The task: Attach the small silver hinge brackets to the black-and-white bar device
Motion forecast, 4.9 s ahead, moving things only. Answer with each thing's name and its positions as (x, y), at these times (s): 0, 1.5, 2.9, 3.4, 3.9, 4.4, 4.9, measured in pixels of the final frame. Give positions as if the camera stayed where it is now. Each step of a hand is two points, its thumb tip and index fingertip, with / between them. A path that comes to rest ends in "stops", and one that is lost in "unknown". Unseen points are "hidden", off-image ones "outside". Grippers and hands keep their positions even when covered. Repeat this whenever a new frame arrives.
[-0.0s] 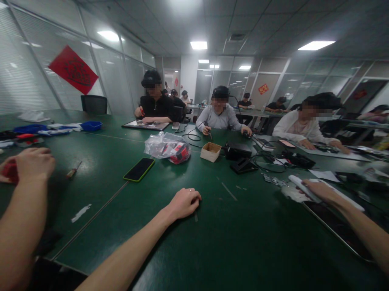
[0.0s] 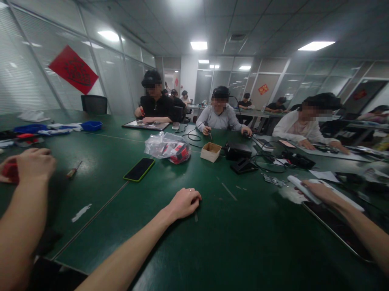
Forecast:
black-and-white bar device: (304, 189) (216, 226) stops
silver hinge bracket: hidden (286, 183) (286, 183) (286, 183) (276, 181) (268, 179) (263, 178)
left hand: (197, 201)/(201, 202) (206, 204)/(207, 203) stops
right hand: (302, 182)/(299, 193) (224, 206)/(220, 207) (225, 208)/(223, 208) (229, 202)/(228, 198) (268, 175)/(282, 175) (257, 173)/(264, 170) (257, 177)/(258, 173)

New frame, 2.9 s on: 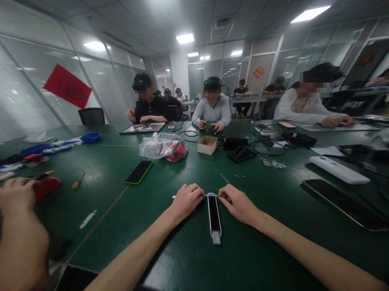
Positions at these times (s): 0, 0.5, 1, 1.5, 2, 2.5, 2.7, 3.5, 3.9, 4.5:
silver hinge bracket: (278, 166) (278, 166) (270, 165) (265, 164) (261, 164) (253, 187) (246, 197) (239, 194) stops
silver hinge bracket: (269, 163) (269, 163) hidden hidden hidden (252, 185) (246, 194) (244, 190) stops
right hand: (221, 198)/(219, 199) (225, 192)/(224, 188) (266, 160)/(280, 157) (255, 159)/(262, 155) (255, 163)/(256, 159) (246, 185)/(248, 177) (241, 193)/(241, 183) (263, 162)/(277, 161) (250, 166)/(255, 160) (252, 181)/(250, 172)

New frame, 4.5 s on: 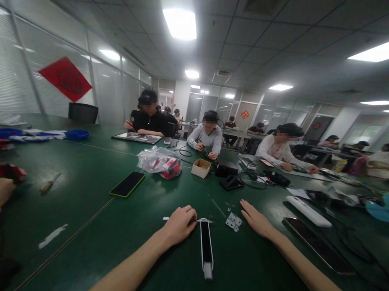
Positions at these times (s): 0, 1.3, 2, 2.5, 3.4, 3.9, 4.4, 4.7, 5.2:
right hand: (241, 212)/(240, 202) (253, 221)/(249, 220) (233, 217)/(230, 221) (217, 218)/(215, 220) (221, 217)/(215, 217) (221, 215)/(216, 214) (219, 215)/(216, 216) (219, 218)/(212, 214) (218, 223)/(212, 220)

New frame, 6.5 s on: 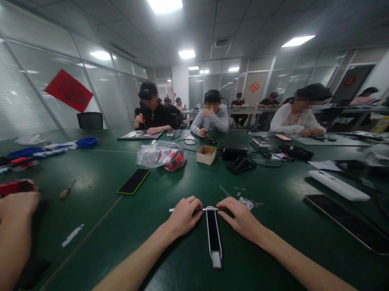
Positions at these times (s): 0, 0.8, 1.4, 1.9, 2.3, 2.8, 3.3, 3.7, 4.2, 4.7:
left hand: (201, 211)/(202, 211) (201, 212)/(202, 212) (202, 211)/(202, 212) (202, 211)/(203, 211) (202, 211)/(203, 212) (202, 212)/(203, 212) (202, 212)/(203, 212) (202, 212)/(203, 212) (209, 216)/(210, 212) (213, 220)/(213, 220)
right hand: (221, 211)/(216, 209) (221, 211)/(215, 209) (220, 212)/(217, 210) (218, 214)/(216, 209) (221, 212)/(216, 209) (225, 206)/(223, 206) (223, 205)/(224, 208) (225, 202)/(225, 207) (219, 215)/(216, 214) (217, 217)/(218, 217)

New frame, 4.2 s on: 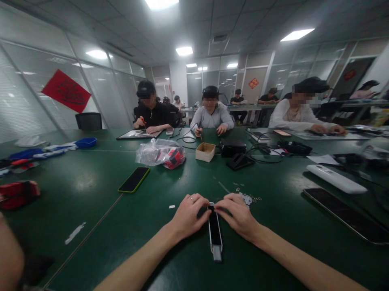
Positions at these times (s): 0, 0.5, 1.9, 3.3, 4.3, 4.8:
silver hinge bracket: (247, 200) (247, 200) (247, 200) (241, 203) (271, 188) (270, 190)
left hand: (209, 211)/(210, 207) (212, 215)/(212, 215) (201, 207)/(201, 208) (202, 207)/(204, 206) stops
right hand: (218, 210)/(215, 209) (216, 212)/(217, 212) (223, 206)/(218, 205) (248, 196)/(245, 195) (274, 185)/(271, 185) (256, 189)/(257, 189)

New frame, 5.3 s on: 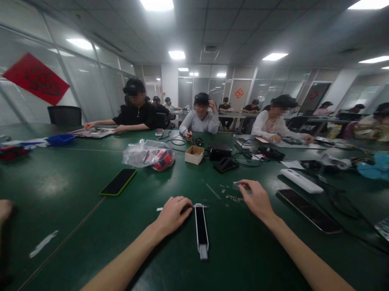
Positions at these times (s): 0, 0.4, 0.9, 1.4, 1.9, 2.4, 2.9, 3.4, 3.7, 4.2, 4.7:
silver hinge bracket: (238, 186) (247, 188) (249, 187) (247, 191) stops
right hand: (241, 187)/(240, 184) (250, 184)/(249, 183) (251, 188)/(249, 187) (248, 193)/(248, 194) (237, 195)/(235, 193) (234, 194)/(231, 194) (213, 207)/(208, 207) (209, 207)/(204, 206) (209, 205)/(204, 205) (207, 207)/(205, 206) (207, 209)/(204, 206)

